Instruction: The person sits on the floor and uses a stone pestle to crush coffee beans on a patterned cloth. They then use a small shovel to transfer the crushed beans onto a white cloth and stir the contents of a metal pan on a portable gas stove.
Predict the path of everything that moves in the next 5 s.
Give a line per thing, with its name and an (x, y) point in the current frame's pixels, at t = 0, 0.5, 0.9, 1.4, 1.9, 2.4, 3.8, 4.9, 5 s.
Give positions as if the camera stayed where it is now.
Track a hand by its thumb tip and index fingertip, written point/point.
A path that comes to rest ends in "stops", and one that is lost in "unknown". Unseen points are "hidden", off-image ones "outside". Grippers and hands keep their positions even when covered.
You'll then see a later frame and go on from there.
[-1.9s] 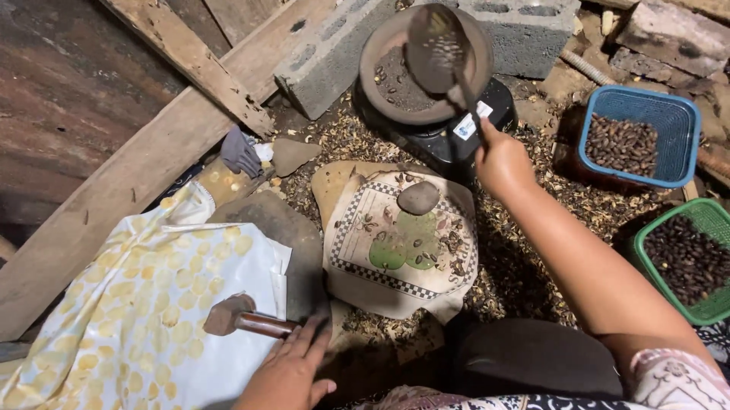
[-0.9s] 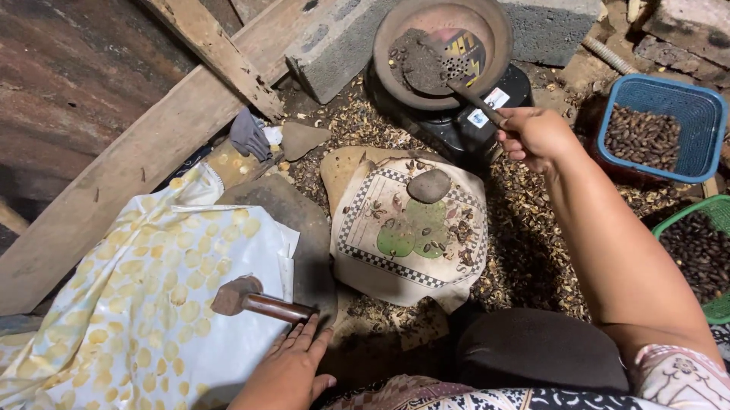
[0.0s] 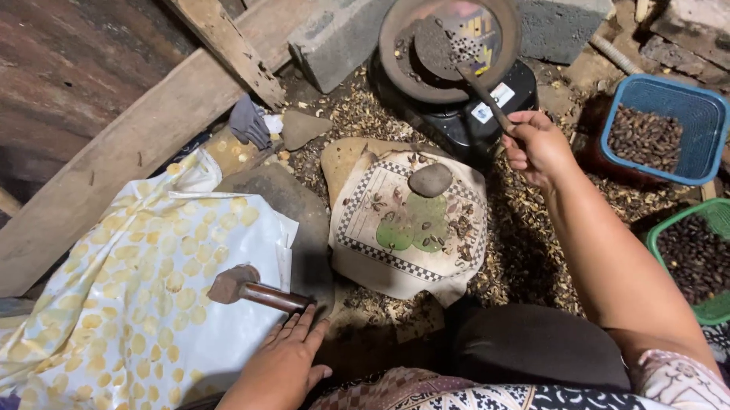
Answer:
slotted metal spatula with wooden handle: (461, 68) (453, 68) (456, 65) (460, 68) (460, 73) (453, 71) (503, 46) (451, 101) (466, 126)
first handful of roasted beans: hidden hidden hidden hidden (462, 55) (448, 57) (366, 141) (336, 248) (333, 242)
left hand: (323, 373)/(321, 320) (324, 376)/(321, 322) (325, 379)/(324, 325) (326, 376)/(326, 327) (328, 373)/(325, 326) (335, 365)/(339, 323) (358, 139)/(369, 136) (345, 234)/(356, 236) (341, 236)/(349, 229)
right hand: (515, 126)/(512, 118) (507, 126)/(502, 117) (506, 122)/(504, 110) (508, 124)/(507, 113) (506, 127)/(505, 116) (506, 125)/(503, 116) (537, 104)/(543, 74) (473, 117)/(477, 103) (416, 180)/(432, 191)

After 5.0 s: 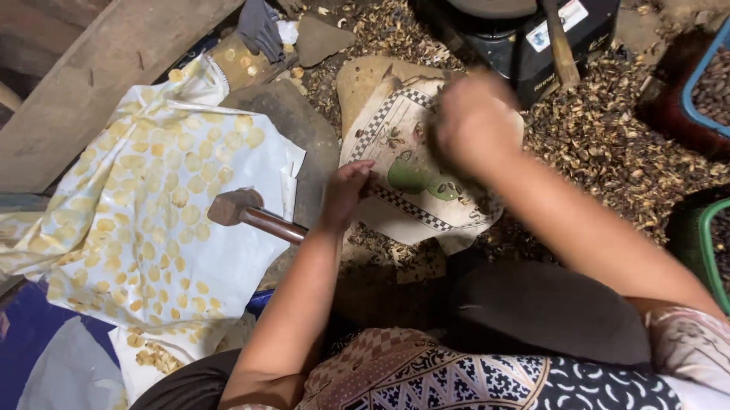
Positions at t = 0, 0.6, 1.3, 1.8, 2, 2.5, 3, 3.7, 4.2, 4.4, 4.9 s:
round grey stone pestle: (466, 116) (448, 112) (444, 153) (439, 167) (450, 153) (441, 141) (432, 140) (419, 145) (449, 125) (448, 112) (448, 112)
first handful of roasted beans: (365, 178) hidden hidden hidden hidden (384, 166) (384, 166) (384, 166) (384, 166) hidden hidden
left hand: (364, 171)/(373, 165) (429, 164)/(432, 156) (413, 157)/(415, 145) (425, 161)/(421, 150) (407, 157)/(403, 155) (400, 157)/(400, 150) (405, 163)/(385, 143) (406, 168)/(386, 141) (406, 169)/(394, 147) (409, 166)/(400, 149) (410, 167)/(400, 151)
right hand: (461, 117)/(477, 133) (451, 137)/(437, 108) (441, 169)/(450, 137) (446, 178)/(437, 152) (443, 165)/(454, 137) (441, 152)/(447, 126) (437, 153)/(437, 129) (420, 157)/(422, 133) (441, 149)/(436, 114) (419, 161)/(427, 161) (416, 166)/(418, 163)

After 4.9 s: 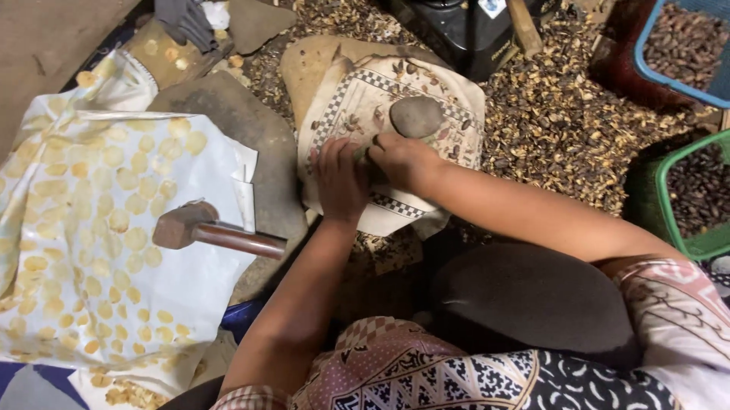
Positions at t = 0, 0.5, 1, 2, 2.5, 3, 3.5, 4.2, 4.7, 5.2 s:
metal hammer with brown handle: (211, 233) (211, 233) (211, 233) (246, 177) (219, 141) (199, 121) (157, 138) (199, 130) (209, 163) (182, 131)
left hand: (369, 159)/(358, 144) (387, 169)/(389, 149) (317, 164)/(328, 156) (201, 172)/(202, 166) (209, 163)/(207, 162) (155, 205)/(148, 202) (208, 165)/(190, 152) (156, 210)/(151, 208) (178, 190)/(163, 178) (195, 215)/(161, 204)
right hand: (376, 158)/(378, 155) (408, 175)/(410, 169) (375, 134)/(374, 128) (247, 193)/(270, 178) (221, 167)/(242, 158) (200, 141)/(219, 116) (158, 157)/(166, 148) (190, 157)/(210, 137) (203, 188)/(219, 170) (169, 165)/(182, 129)

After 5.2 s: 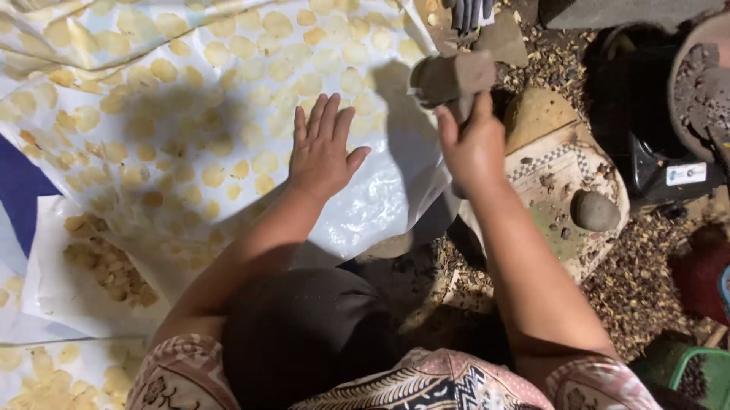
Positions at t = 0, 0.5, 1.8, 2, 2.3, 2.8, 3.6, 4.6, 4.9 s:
slotted metal spatula with wooden handle: (715, 128) (715, 128) (715, 128) outside outside outside outside outside outside
metal hammer with brown handle: (459, 93) (451, 104) (422, 203) stops
left hand: (369, 151)/(350, 111) (367, 151)/(349, 110) (366, 135)/(357, 87) (332, 125)/(335, 86) (330, 164)/(348, 103) (421, 275)/(443, 235) (425, 288)/(436, 245) (441, 294)/(454, 252) (445, 300)/(461, 257)
right hand: (437, 111)/(473, 99) (429, 121)/(455, 122) (607, 254)/(611, 258) (720, 307)/(716, 303) (715, 267)/(709, 255) outside (709, 276)/(719, 263) (718, 284)/(711, 263) (705, 276)/(712, 275)

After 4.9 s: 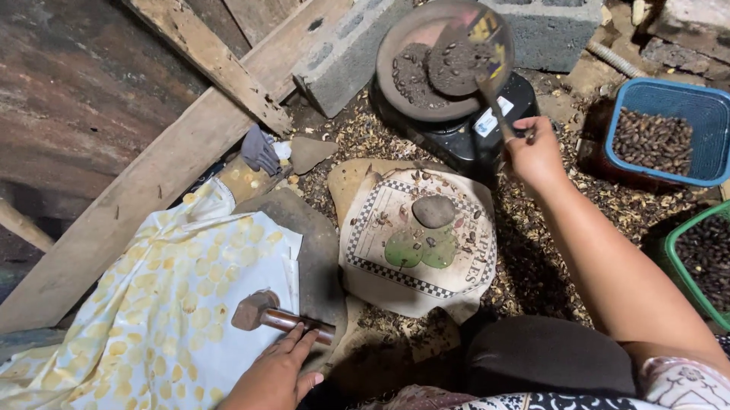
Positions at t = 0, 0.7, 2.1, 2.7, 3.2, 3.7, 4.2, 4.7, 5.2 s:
slotted metal spatula with wooden handle: (479, 77) (434, 103) (449, 102) (447, 101) (449, 103) (437, 89) (429, 107) (394, 153) (394, 153)
round grey stone pestle: (433, 211) (433, 211) (433, 211) (433, 211) (433, 211) (433, 211) (433, 211) (433, 211) (420, 227)
second handful of roasted beans: hidden hidden hidden (439, 83) (436, 86) (421, 78) (358, 199) (378, 221) (396, 242)
left hand: (316, 377)/(311, 333) (317, 375)/(311, 334) (317, 379)/(315, 339) (328, 374)/(328, 335) (368, 205)/(369, 188) (362, 125)/(376, 132) (355, 186)/(363, 181) (327, 259)/(335, 261) (391, 238)/(389, 231)
right hand: (507, 139)/(517, 127) (499, 157)/(493, 146) (502, 148)/(499, 139) (498, 149)/(496, 143) (500, 150)/(501, 138) (508, 154)/(507, 139) (489, 135)/(485, 134) (384, 278)/(396, 270) (413, 242)/(410, 215)

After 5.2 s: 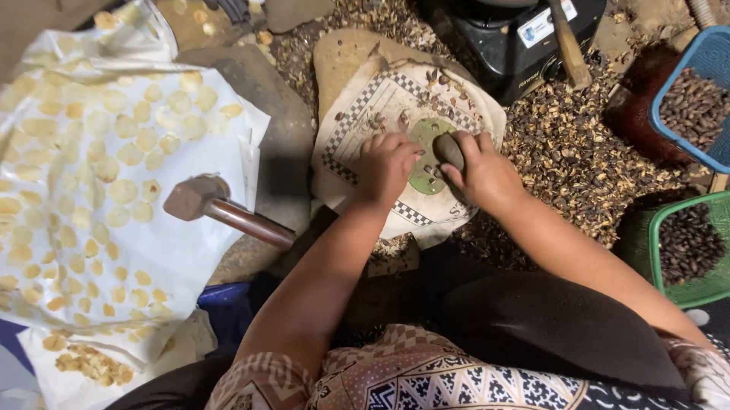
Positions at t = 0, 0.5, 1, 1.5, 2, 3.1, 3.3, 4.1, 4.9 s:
round grey stone pestle: (448, 151) (446, 146) (434, 157) (439, 139) (421, 142) (406, 134) (407, 132) (390, 130) (428, 103)
second handful of roasted beans: (424, 162) (403, 150) (411, 156) (427, 160) stops
left hand: (417, 156)/(418, 146) (407, 151)/(406, 142) (410, 157)/(405, 148) (400, 150)/(404, 140) (406, 160)/(400, 129) (378, 153)/(374, 128) (387, 166)/(365, 136) (401, 177)/(356, 136) (394, 141)/(398, 136)
right hand: (448, 168)/(455, 134) (441, 155)/(451, 132) (431, 169)/(436, 141) (439, 154)/(446, 126) (421, 155)/(422, 121) (405, 148)/(409, 121) (408, 146)/(411, 121) (392, 148)/(393, 120) (433, 166)/(438, 156)

